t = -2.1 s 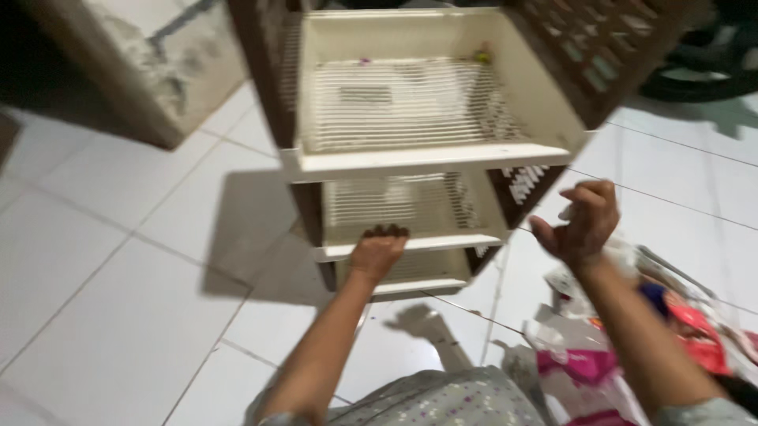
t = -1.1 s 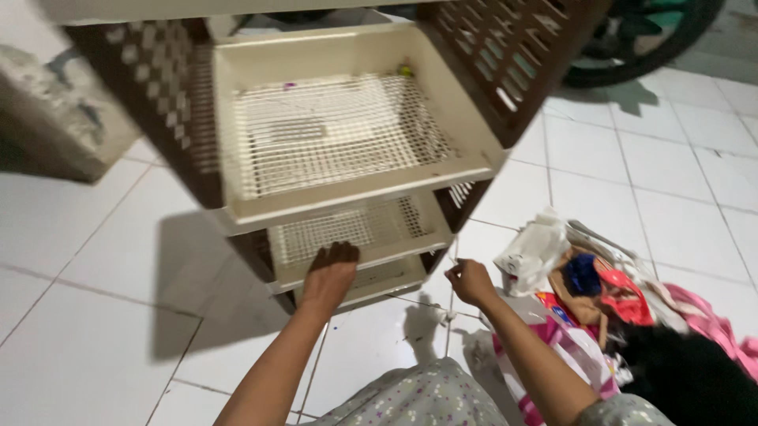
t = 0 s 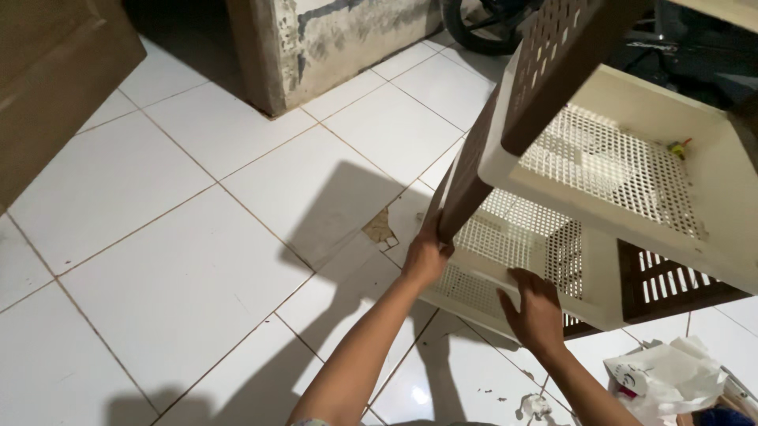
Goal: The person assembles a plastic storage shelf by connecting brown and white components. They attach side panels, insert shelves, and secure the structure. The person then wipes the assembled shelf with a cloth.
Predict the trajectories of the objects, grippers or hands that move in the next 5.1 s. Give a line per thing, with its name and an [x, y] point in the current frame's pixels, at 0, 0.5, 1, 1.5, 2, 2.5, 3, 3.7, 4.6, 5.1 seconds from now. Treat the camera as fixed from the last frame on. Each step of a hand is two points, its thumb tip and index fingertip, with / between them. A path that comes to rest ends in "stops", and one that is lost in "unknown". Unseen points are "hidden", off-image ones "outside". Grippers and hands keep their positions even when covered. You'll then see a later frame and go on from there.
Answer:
cream and brown plastic shelf: [592, 213] [568, 205] [568, 205] [568, 205] [568, 205] [609, 162] outside outside outside outside
white wiping cloth: [352, 265] [352, 265] [329, 269] [400, 246] [538, 278] outside outside outside outside outside
left hand: [451, 246]/[440, 209] [407, 237]/[397, 219] [318, 293]/[317, 285] [367, 251]/[367, 240] [441, 201]/[425, 174] [471, 181]/[459, 167] outside outside outside outside
right hand: [500, 292]/[513, 270] [420, 287]/[418, 275] [355, 302]/[348, 292] [406, 249]/[410, 244] [520, 277]/[508, 257] [719, 299]/[736, 272] [751, 239]/[736, 216] [738, 238]/[739, 220] [681, 241]/[668, 248] [721, 260]/[703, 229]

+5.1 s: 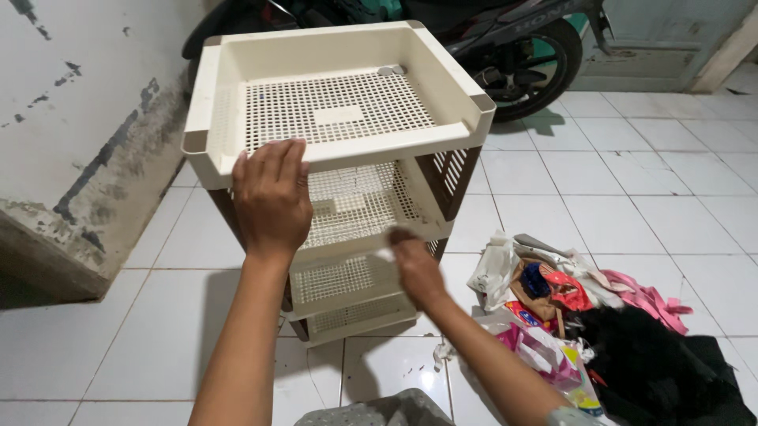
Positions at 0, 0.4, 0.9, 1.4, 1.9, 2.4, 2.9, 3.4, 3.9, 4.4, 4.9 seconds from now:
white wiping cloth: [398, 237] [350, 235] [315, 244] [299, 247] [283, 250] [327, 246] [389, 239] [400, 234] [394, 236] hidden hidden
left hand: [303, 164]/[300, 146] [258, 227]/[228, 204] [257, 229]/[230, 204] [256, 229]/[233, 207] [255, 228]/[236, 209] [263, 233]/[233, 213] [371, 252]/[365, 231] [396, 246]/[384, 234] stops
right hand: [409, 256]/[395, 241] [338, 254]/[346, 235] [327, 252]/[305, 253] [286, 254]/[281, 254] [290, 268]/[275, 260] [327, 263]/[313, 261] [387, 259]/[385, 245] [406, 232]/[407, 224] [401, 237]/[397, 230] [410, 225]/[408, 220] [423, 234]/[424, 233]

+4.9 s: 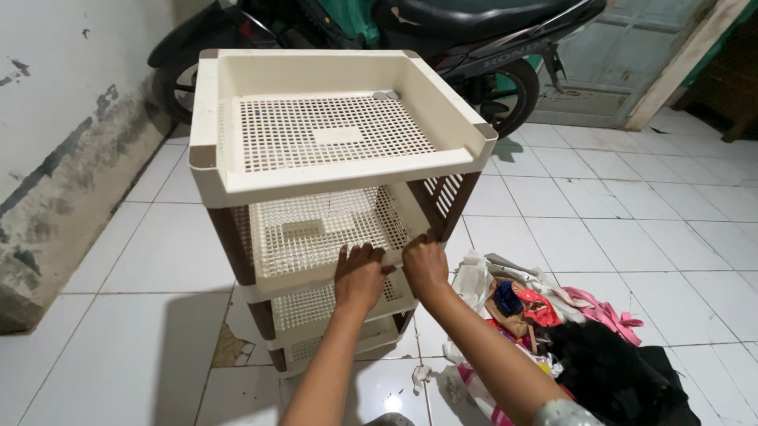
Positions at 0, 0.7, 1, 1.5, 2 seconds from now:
left hand: [395, 269]/[381, 255] [394, 267]/[381, 257] [395, 269]/[381, 257] [353, 263]/[351, 246] [244, 237]/[222, 214]
right hand: [418, 256]/[419, 255] [428, 285]/[427, 286] [416, 256]/[415, 254] [382, 275]/[373, 264] [271, 281]/[253, 276]

